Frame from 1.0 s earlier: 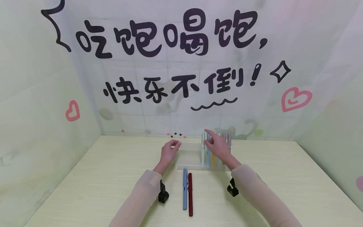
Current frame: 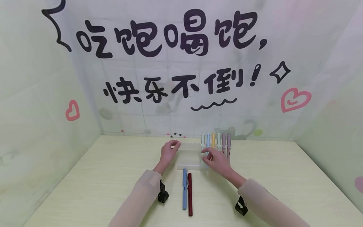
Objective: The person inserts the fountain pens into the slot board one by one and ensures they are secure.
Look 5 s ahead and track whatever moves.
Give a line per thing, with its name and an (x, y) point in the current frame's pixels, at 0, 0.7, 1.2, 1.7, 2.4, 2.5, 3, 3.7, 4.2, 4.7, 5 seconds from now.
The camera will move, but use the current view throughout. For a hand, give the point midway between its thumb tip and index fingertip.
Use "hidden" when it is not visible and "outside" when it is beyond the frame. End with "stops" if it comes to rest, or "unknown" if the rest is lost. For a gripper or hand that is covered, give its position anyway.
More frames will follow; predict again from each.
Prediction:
dark red fountain pen: (190, 194) (190, 194) (190, 194) (191, 195) (197, 194) (197, 193) (200, 187) (197, 172) (201, 157) (202, 148) (202, 145)
right hand: (197, 155) (189, 170) (184, 175) (183, 178) (186, 178) (186, 177) (189, 169) (191, 154) (195, 141) (197, 133) (198, 131)

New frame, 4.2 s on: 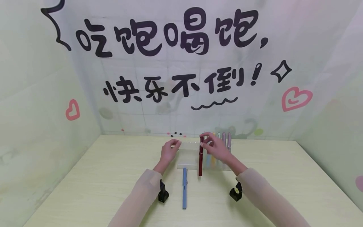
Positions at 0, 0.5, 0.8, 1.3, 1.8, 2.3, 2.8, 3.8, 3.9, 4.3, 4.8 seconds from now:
dark red fountain pen: (201, 156) (202, 148) (202, 145) (199, 148) stops
right hand: (195, 140) (198, 133) (198, 131) (195, 134) (193, 135) (193, 136) (192, 135) (193, 137) (192, 140) (188, 158) (181, 170)

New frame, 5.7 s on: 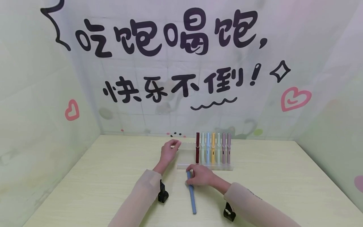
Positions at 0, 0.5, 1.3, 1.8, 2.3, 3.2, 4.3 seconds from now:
blue fountain pen: (192, 192) (197, 193) (198, 182) (196, 168) (197, 154) (195, 145) (193, 148)
right hand: (181, 177) (181, 179) (183, 165) (186, 151) (188, 138) (189, 131) (185, 136)

